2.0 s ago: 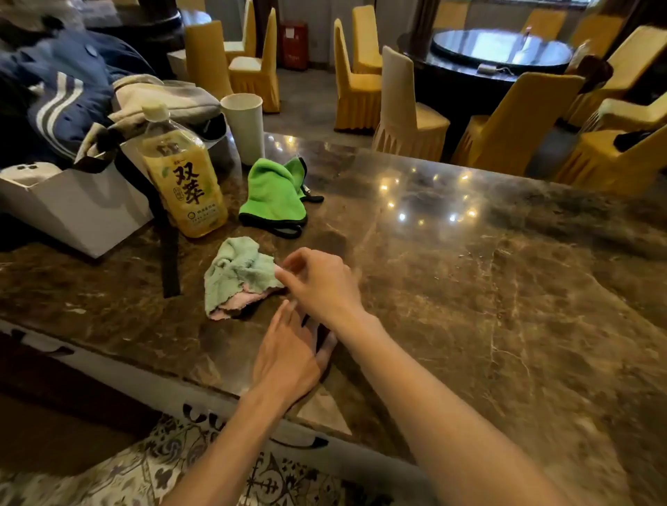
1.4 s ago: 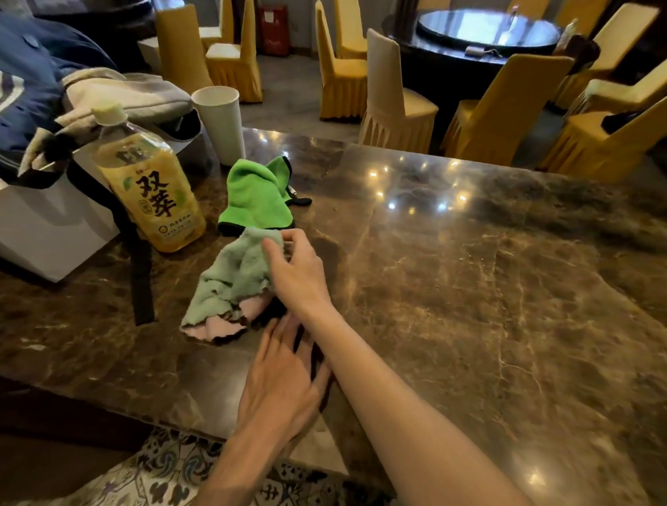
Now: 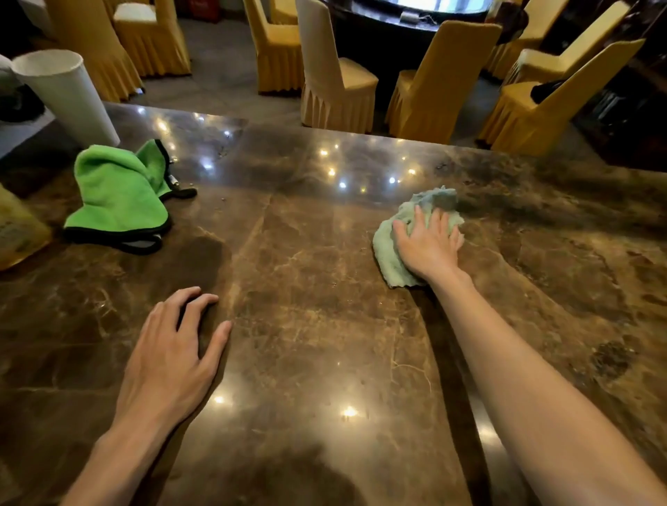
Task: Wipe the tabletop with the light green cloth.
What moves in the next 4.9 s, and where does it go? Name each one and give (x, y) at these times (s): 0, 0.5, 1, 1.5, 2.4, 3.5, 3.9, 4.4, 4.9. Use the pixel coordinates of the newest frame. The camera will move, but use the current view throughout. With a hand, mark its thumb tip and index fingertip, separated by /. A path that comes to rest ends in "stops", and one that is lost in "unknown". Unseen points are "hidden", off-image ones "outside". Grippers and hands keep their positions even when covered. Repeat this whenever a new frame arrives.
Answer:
light green cloth: (415, 238) (275, 266) (303, 206) (257, 277) (476, 383) (478, 323) (321, 364) (461, 380) (435, 393)
left hand: (225, 327)/(212, 303) (219, 324)/(211, 301) (219, 323)/(213, 301) (218, 320)/(211, 302) (224, 321)/(211, 298) (219, 318)/(208, 293) (220, 318)/(207, 293) (225, 318)/(212, 296) (380, 296)/(376, 270)
right hand: (399, 220)/(419, 203) (257, 275)/(273, 239) (287, 203)/(290, 190) (260, 292)/(247, 261) (463, 380)/(466, 339) (453, 316)/(458, 284) (305, 388)/(304, 336) (435, 384)/(435, 331) (453, 342)/(463, 327)

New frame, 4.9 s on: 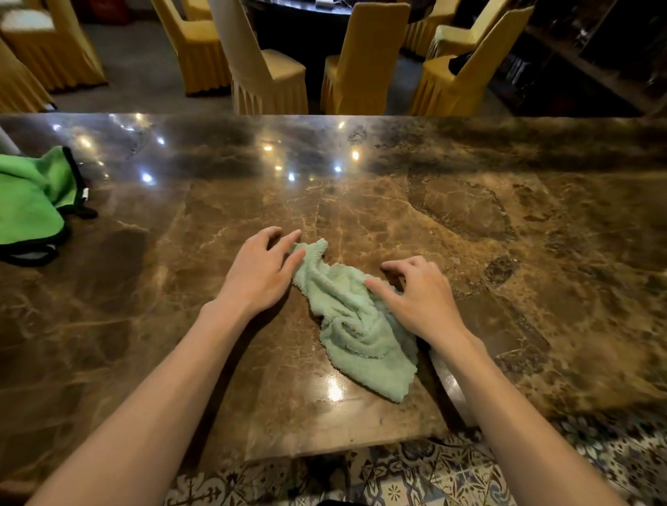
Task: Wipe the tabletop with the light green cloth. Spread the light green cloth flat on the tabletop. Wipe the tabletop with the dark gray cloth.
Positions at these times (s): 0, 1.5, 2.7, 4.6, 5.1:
light green cloth: (356, 321) outside (484, 275) (283, 231) (283, 231)
dark gray and bright green cloth with black trim: (35, 203) hidden hidden (273, 75) (317, 182)
left hand: (299, 250)/(297, 230) outside (406, 194)/(400, 186) outside (86, 250)/(73, 236)
right hand: (367, 276)/(379, 265) outside (502, 188)/(503, 181) outside (219, 74)/(210, 56)

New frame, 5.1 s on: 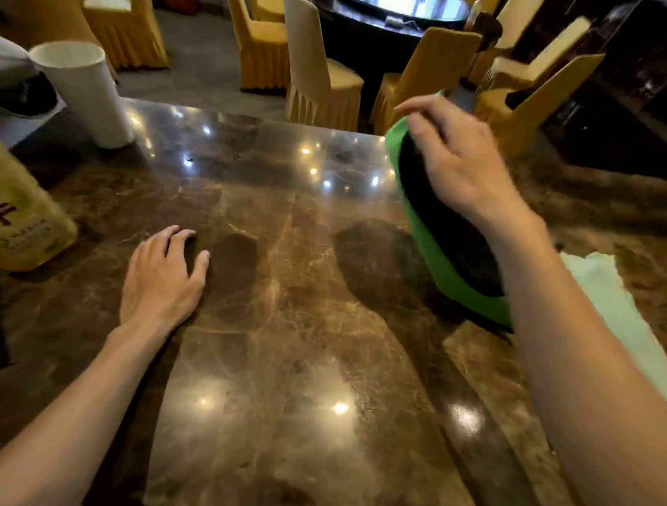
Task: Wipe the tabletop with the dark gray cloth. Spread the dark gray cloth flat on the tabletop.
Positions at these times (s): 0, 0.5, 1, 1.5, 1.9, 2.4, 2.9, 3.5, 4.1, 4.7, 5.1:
dark gray and bright green cloth with black trim: (453, 224) (400, 307) (383, 238) (398, 363) (274, 301) (401, 247) (347, 207) (351, 397) (372, 363) (411, 338) outside
left hand: (205, 253)/(190, 236) (205, 252)/(190, 234) (205, 249)/(189, 231) (203, 250)/(189, 231) (196, 256)/(185, 232) (204, 249)/(187, 228) (202, 251)/(187, 231) (205, 251)/(189, 231) (218, 258)/(212, 250) (339, 227)/(337, 232) outside
right hand: (414, 114)/(402, 94) (367, 308)/(390, 299) (347, 227)/(368, 197) (389, 335)/(395, 296) (245, 327)/(253, 282) (393, 226)/(413, 207) (355, 204)/(366, 187) (354, 383)/(368, 332) (436, 302)/(451, 283) (521, 246)/(525, 246) outside

